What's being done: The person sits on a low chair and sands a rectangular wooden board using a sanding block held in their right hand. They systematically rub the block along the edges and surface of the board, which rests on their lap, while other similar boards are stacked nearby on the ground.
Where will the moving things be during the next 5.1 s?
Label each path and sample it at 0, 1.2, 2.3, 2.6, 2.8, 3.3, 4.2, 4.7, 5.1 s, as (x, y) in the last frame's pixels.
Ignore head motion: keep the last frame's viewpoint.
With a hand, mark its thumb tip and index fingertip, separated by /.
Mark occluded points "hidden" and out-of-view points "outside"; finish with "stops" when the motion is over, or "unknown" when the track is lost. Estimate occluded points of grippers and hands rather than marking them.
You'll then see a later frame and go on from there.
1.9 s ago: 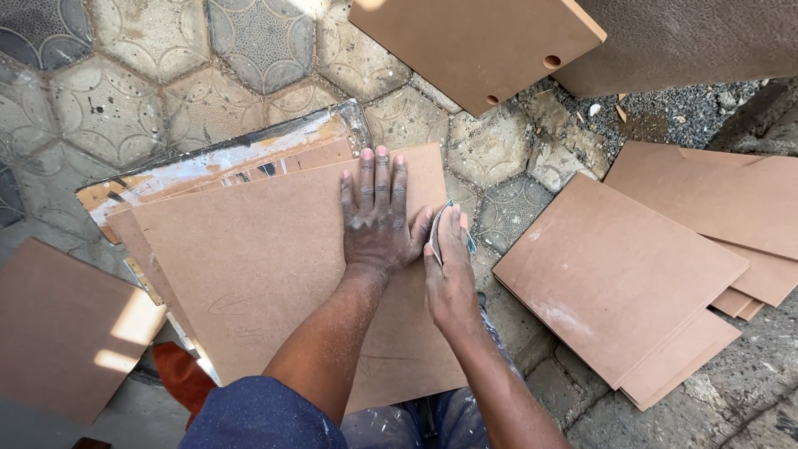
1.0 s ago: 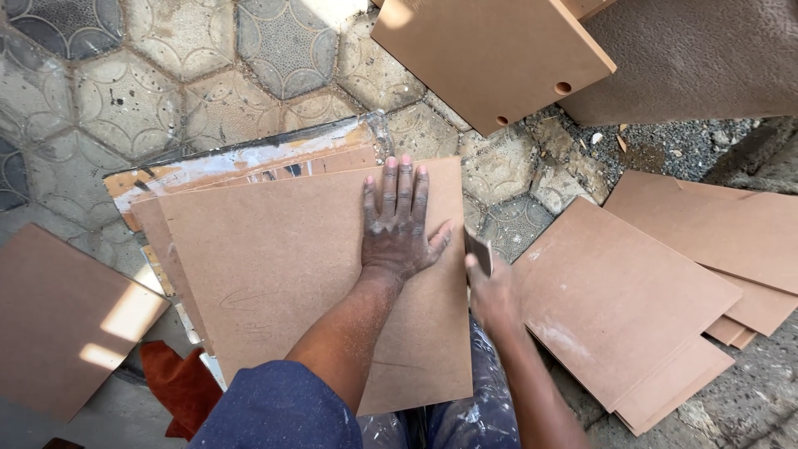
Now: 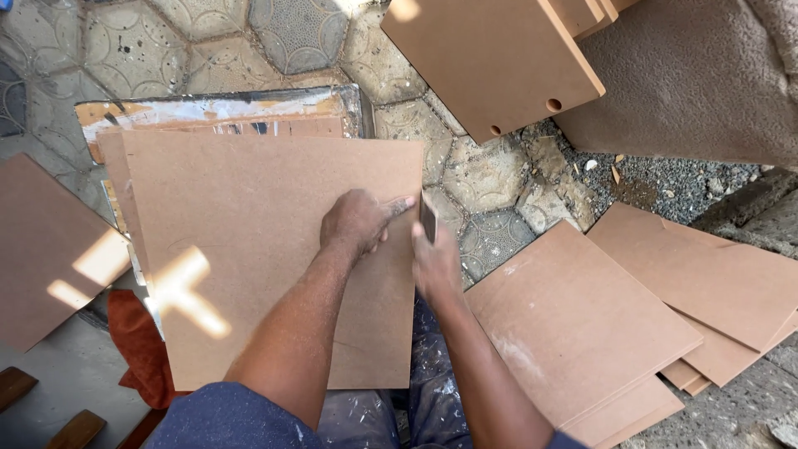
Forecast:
rectangular brown MDF board: (281, 259) (279, 253) (285, 243) (284, 242) (285, 244) (290, 244) (283, 243) (277, 242) (280, 249)
dark folded sandpaper block: (428, 218) (425, 225) (430, 156) (428, 186) (419, 165) (423, 147) (425, 130) (431, 133) (442, 144)
left hand: (408, 205)/(386, 242) (411, 195)/(386, 233) (411, 190)/(383, 235) (411, 188)/(382, 234) (410, 188)/(382, 233) (412, 194)/(388, 235) (390, 172)/(384, 227) (384, 173)/(380, 219) (389, 181)/(381, 215)
right hand: (417, 227)/(408, 225) (423, 235)/(420, 211) (440, 115)/(400, 110) (433, 134)/(406, 133) (411, 127)/(419, 129) (426, 96)/(402, 111) (406, 106)/(440, 103) (412, 116)/(451, 105) (428, 96)/(448, 98)

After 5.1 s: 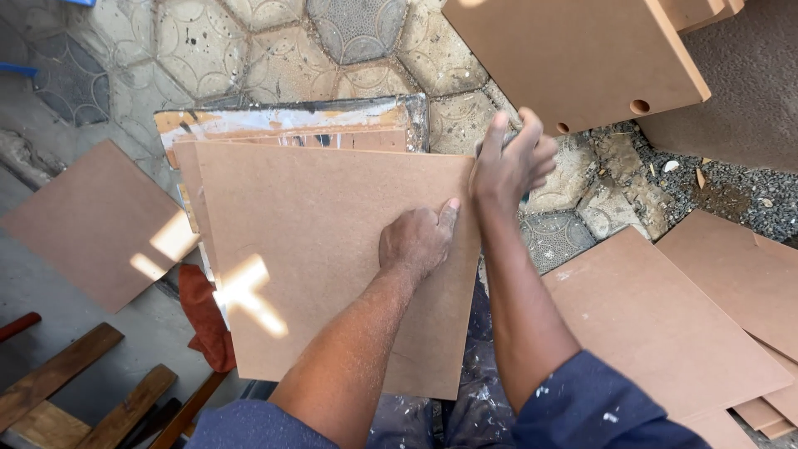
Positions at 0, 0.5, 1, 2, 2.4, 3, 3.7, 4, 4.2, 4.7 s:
dark folded sandpaper block: (511, 162) (487, 136) (492, 174) (491, 237) (496, 194) (496, 244) (490, 270) (481, 267) (480, 231) hidden
left hand: (451, 202)/(439, 233) (471, 215)/(435, 254) (471, 210)/(441, 252) (474, 211)/(441, 252) (471, 210)/(441, 250) (469, 214)/(438, 243) (462, 243)/(438, 271) (458, 234)/(440, 259) stops
right hand: (501, 113)/(522, 110) (512, 94)/(491, 89) (482, 165)/(468, 177) (489, 255)/(492, 223) (490, 188)/(484, 184) (489, 226)/(477, 208) (518, 230)/(476, 228) (501, 233)/(480, 206) (480, 205)/(495, 183) (476, 194)/(489, 168)

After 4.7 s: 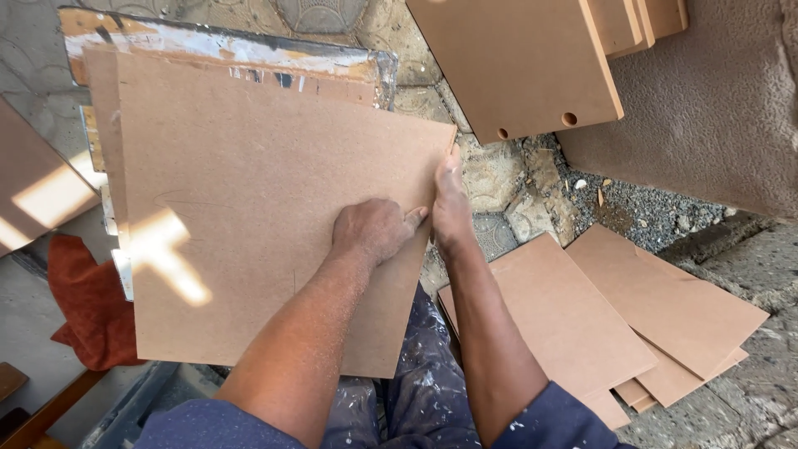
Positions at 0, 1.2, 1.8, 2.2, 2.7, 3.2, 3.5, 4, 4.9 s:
dark folded sandpaper block: hidden (449, 188) (447, 209) (444, 185) (422, 204) (433, 222) (450, 171) (450, 171) (449, 179)
right hand: (443, 154)/(452, 138) (466, 135)/(448, 133) (427, 225)/(442, 166) (419, 189)/(453, 148) (421, 190)/(449, 157) (432, 218)/(452, 201) (448, 166)/(475, 153) (448, 164)/(472, 153) (450, 174)/(469, 161)

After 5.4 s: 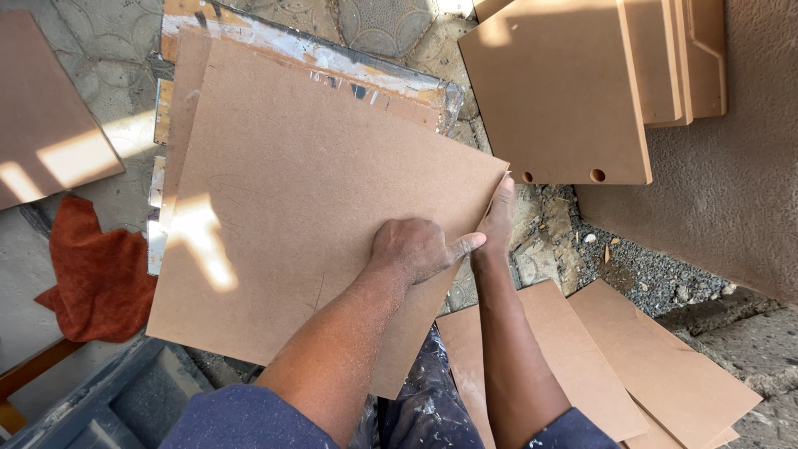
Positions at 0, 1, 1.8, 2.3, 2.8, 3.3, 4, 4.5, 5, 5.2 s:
rectangular brown MDF board: (312, 231) (311, 232) (311, 231) (310, 230) (312, 224) (316, 227) (333, 227) (371, 216) (352, 213) (363, 218)
dark folded sandpaper block: (501, 187) (499, 203) (496, 191) (494, 178) (512, 196) (482, 257) (488, 238) (515, 247) (512, 210) (515, 251)
left hand: (481, 232)/(428, 256) (457, 232)/(432, 249) (453, 235)/(431, 248) (450, 232)/(430, 248) (448, 231)/(424, 248) (452, 234)/(421, 253) (460, 234)/(427, 247) (461, 286)/(432, 295) (450, 272)/(433, 276) (452, 269)/(440, 278)
right hand: (487, 170)/(481, 161) (483, 204)/(508, 177) (484, 181)/(514, 163) (491, 173)/(524, 154) (526, 172)/(497, 161) (464, 272)/(467, 263) (472, 248)/(481, 230) (522, 223)/(503, 213) (509, 190)/(513, 186) (510, 224)/(512, 204)

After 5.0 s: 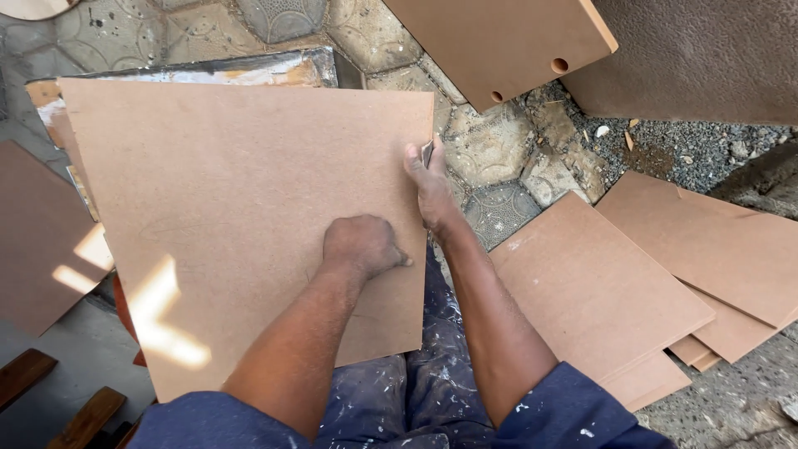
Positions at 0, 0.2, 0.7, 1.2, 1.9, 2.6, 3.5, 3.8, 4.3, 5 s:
rectangular brown MDF board: (264, 224) (273, 226) (259, 237) (269, 257) (289, 244) (293, 240) (301, 262) (299, 252) (308, 255) (311, 260)
dark folded sandpaper block: (426, 157) (437, 201) (407, 198) (412, 248) (441, 263) (424, 298) (396, 337) (403, 317) (396, 313) (391, 317)
left hand: (396, 241)/(384, 250) (395, 238)/(389, 250) (395, 249)/(367, 268) (384, 280)/(367, 286) (399, 273)/(367, 282) (383, 302)/(356, 304) (388, 312)/(350, 321) (383, 314)/(349, 322) (376, 316)/(349, 323) (367, 314)/(347, 318)
right hand: (401, 141)/(429, 128) (409, 178)/(427, 150) (365, 173)/(386, 121) (386, 238)/(407, 184) (430, 248)/(454, 209) (412, 280)/(448, 248) (382, 322)/(426, 293) (377, 313)/(429, 295) (372, 308)/(427, 298) (368, 311)/(425, 306)

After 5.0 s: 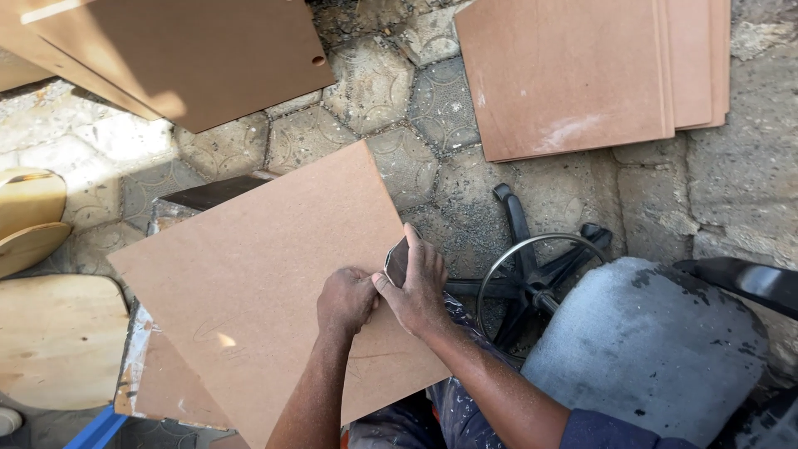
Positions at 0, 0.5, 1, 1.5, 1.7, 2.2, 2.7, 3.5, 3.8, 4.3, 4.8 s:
rectangular brown MDF board: (297, 302) (294, 302) (286, 294) (316, 324) (321, 329) (320, 311) (300, 319) (294, 328) (294, 328) (293, 329) (294, 322)
dark folded sandpaper block: (398, 262) (401, 258) (407, 283) (427, 332) (441, 342) (432, 332) (404, 338) (403, 358) (417, 331) (425, 356) (434, 325)
left hand: (383, 281)/(378, 300) (385, 279)/(379, 306) (386, 297)/(372, 317) (393, 358)/(377, 372) (387, 372)/(372, 380) (398, 352)/(375, 357) (380, 367)/(355, 377) (355, 363)/(328, 367) (353, 359)/(326, 365) stops
right hand: (377, 279)/(409, 226) (378, 274)/(413, 224) (380, 287)/(428, 257) (408, 338)/(442, 306) (437, 357)/(456, 309) (420, 329)/(436, 296) (383, 345)/(419, 305) (395, 368)/(413, 340) (410, 338)/(423, 301) (420, 363)/(420, 321) (432, 331)/(449, 296)

